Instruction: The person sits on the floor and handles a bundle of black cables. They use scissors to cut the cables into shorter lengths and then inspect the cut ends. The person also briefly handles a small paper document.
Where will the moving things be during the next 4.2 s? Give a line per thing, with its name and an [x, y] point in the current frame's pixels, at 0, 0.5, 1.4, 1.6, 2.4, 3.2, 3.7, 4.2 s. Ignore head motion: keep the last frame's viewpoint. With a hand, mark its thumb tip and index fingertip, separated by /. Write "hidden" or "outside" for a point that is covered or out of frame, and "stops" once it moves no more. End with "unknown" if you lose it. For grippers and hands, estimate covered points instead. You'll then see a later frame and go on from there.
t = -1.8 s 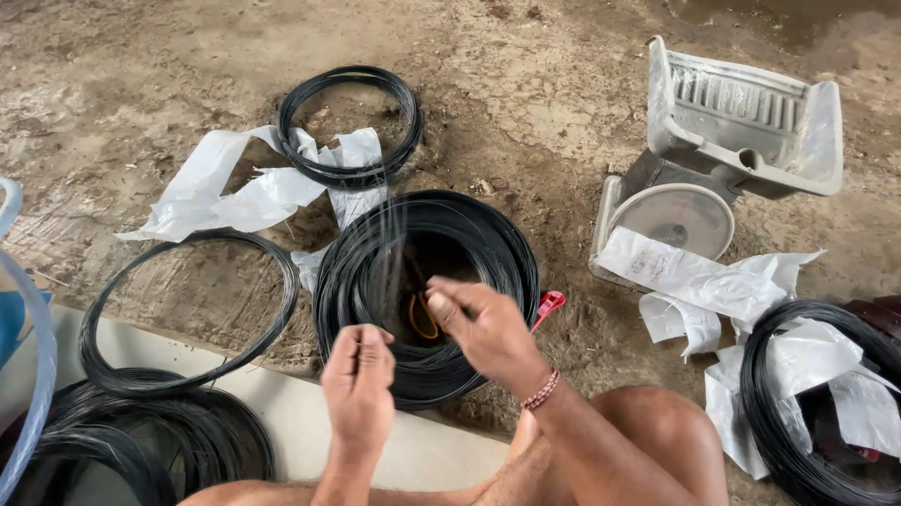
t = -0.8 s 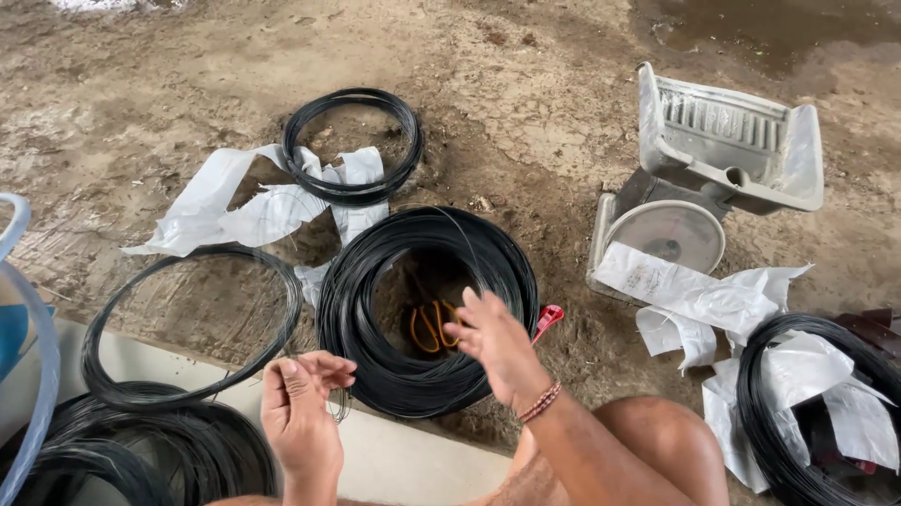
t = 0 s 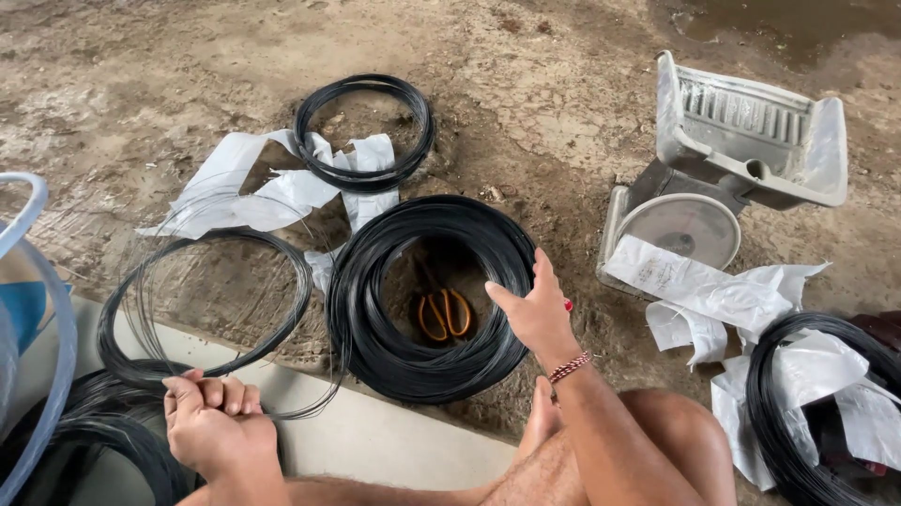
bundle of thin black wire loops: [225, 302] [228, 343] [240, 339] [300, 334] [283, 330] [366, 304] [382, 296] [371, 301]
left hand: [172, 376]/[198, 382] [183, 426]/[208, 420] [238, 406]/[265, 407] [295, 385]/[320, 395] [304, 385]/[315, 411] [398, 389]/[389, 378] [409, 385]/[409, 389] [415, 389]/[406, 386]
right hand: [489, 283]/[540, 252] [488, 297]/[529, 268] [484, 305]/[481, 286] [406, 363]/[424, 294] [464, 342]/[477, 324] [423, 365]/[425, 352] [410, 384]/[403, 361] [404, 393]/[394, 372]

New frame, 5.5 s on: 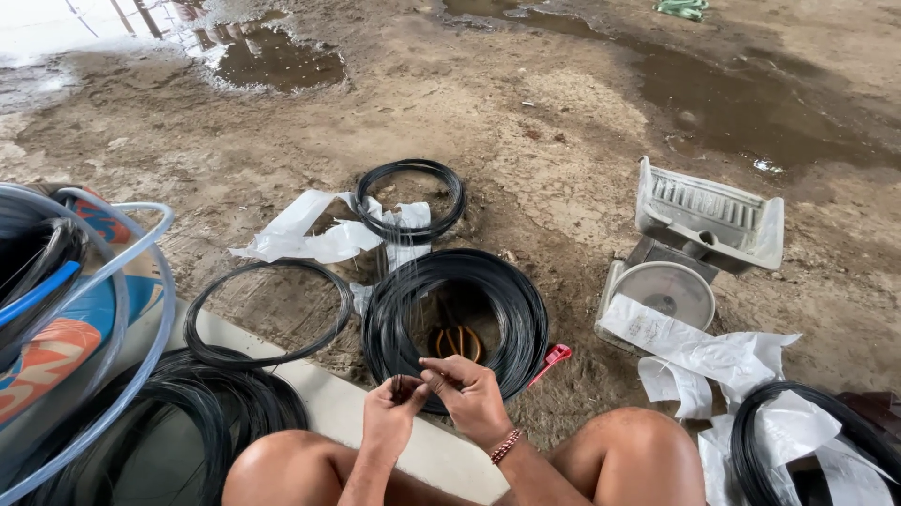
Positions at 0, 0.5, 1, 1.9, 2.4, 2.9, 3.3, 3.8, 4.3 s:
bundle of thin black wire loops: [397, 302] [379, 299] [366, 303] [313, 305] [376, 304] [385, 303] [367, 301] [371, 298] [349, 301]
left hand: [429, 386]/[423, 385] [403, 373]/[406, 387] [373, 368]/[379, 380] [333, 367]/[344, 382] [411, 384]/[408, 377] [422, 385]/[416, 383] [387, 369]/[394, 382] [392, 370]/[396, 382] [370, 366]/[378, 385]
right hand: [426, 373]/[422, 361] [469, 345]/[481, 314] [455, 353]/[454, 335] [495, 342]/[512, 328] [438, 356]/[435, 342] [410, 360]/[396, 337] [484, 336]/[517, 334] [472, 344]/[513, 321] [481, 354]/[522, 347]

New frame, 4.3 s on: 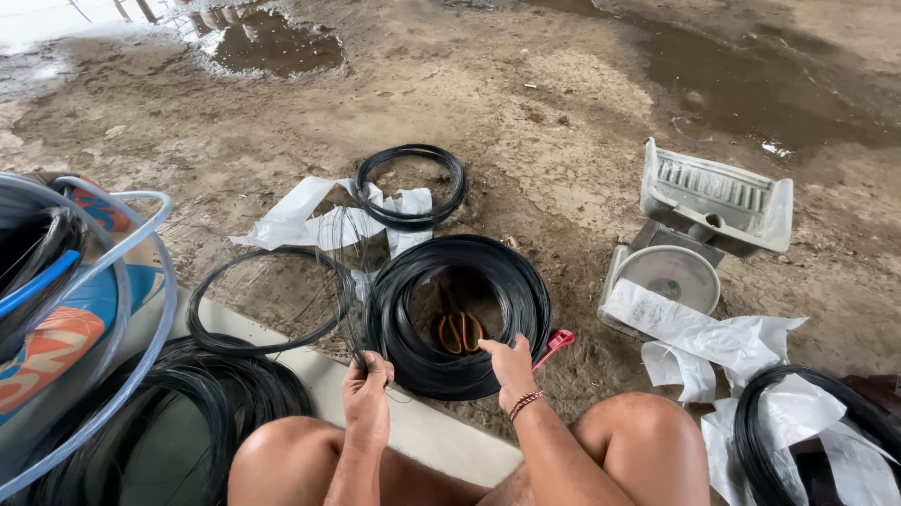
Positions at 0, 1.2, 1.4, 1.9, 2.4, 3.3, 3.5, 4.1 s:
bundle of thin black wire loops: [349, 288] [380, 283] [340, 286] [373, 282] [377, 287] [374, 283] [375, 282] [354, 283]
left hand: [371, 352]/[379, 372] [401, 360]/[400, 371] [376, 354]/[380, 366] [395, 357]/[401, 367] [431, 375]/[420, 362] [413, 364]/[411, 372] [432, 378]/[421, 360] [385, 355]/[393, 364]
right hand: [482, 340]/[524, 334] [442, 337]/[456, 305] [484, 327]/[526, 319] [459, 338]/[488, 307] [437, 362]/[428, 313] [426, 377]/[415, 328] [439, 365]/[431, 315] [476, 328]/[515, 314]

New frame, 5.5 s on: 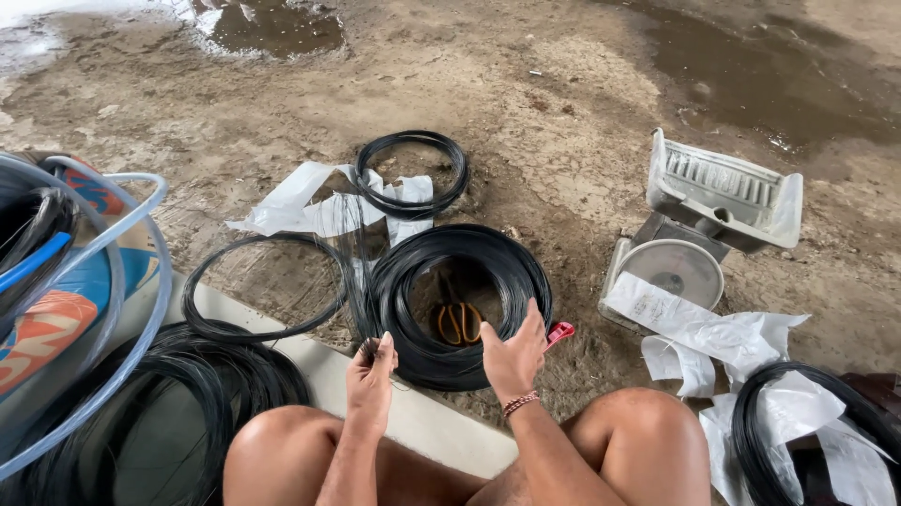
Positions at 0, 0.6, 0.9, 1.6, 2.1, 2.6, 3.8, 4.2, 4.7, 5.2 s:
bundle of thin black wire loops: [355, 270] [371, 273] [369, 267] [376, 274] [373, 265] [366, 269] [366, 273] [375, 274] stops
left hand: [386, 338]/[387, 361] [432, 364]/[418, 352] [399, 342]/[394, 372] [426, 358]/[420, 362] [418, 354]/[404, 357] [398, 346]/[407, 357] [425, 357]/[415, 346] [428, 362]/[423, 361] [405, 350]/[405, 354] [421, 359]/[414, 361]
right hand: [479, 323]/[524, 300] [455, 345]/[441, 304] [451, 334]/[463, 311] [430, 369]/[413, 328] [471, 324]/[460, 298] [472, 318]/[526, 310] [448, 327]/[448, 311] [424, 336]/[425, 328] [430, 330]/[431, 329] [427, 333]/[428, 335]

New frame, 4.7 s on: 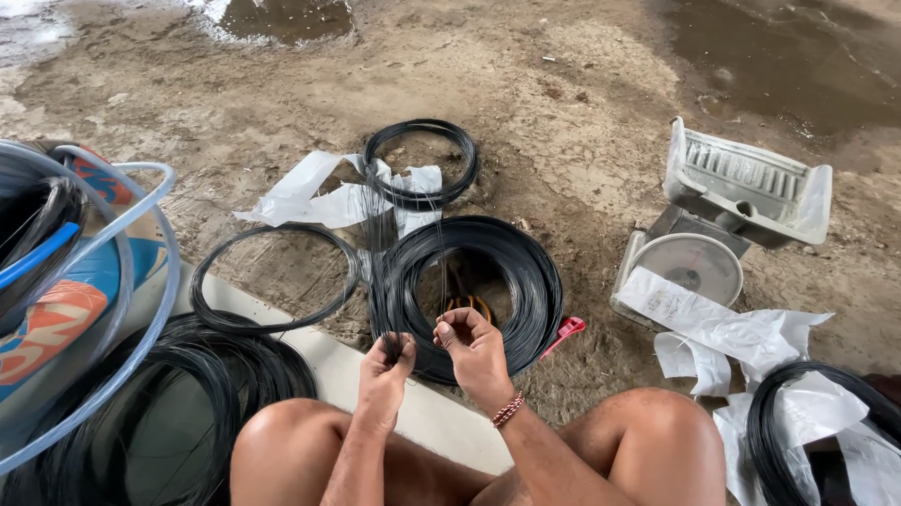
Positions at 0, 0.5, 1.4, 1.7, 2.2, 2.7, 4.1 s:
bundle of thin black wire loops: [384, 264] [382, 263] [383, 265] [371, 270] [285, 287] [368, 263] [109, 261]
left hand: [413, 345]/[412, 349] [429, 354]/[422, 356] [438, 359]/[428, 344] [411, 342]/[412, 352] [320, 329]/[333, 359] [400, 340]/[402, 347] [190, 281]/[240, 319]
right hand: [438, 326]/[439, 325] [435, 329]/[436, 331] [434, 323]/[432, 317] [424, 334]/[419, 325] [506, 312]/[555, 306] [401, 371]/[386, 316] [484, 310]/[488, 303]

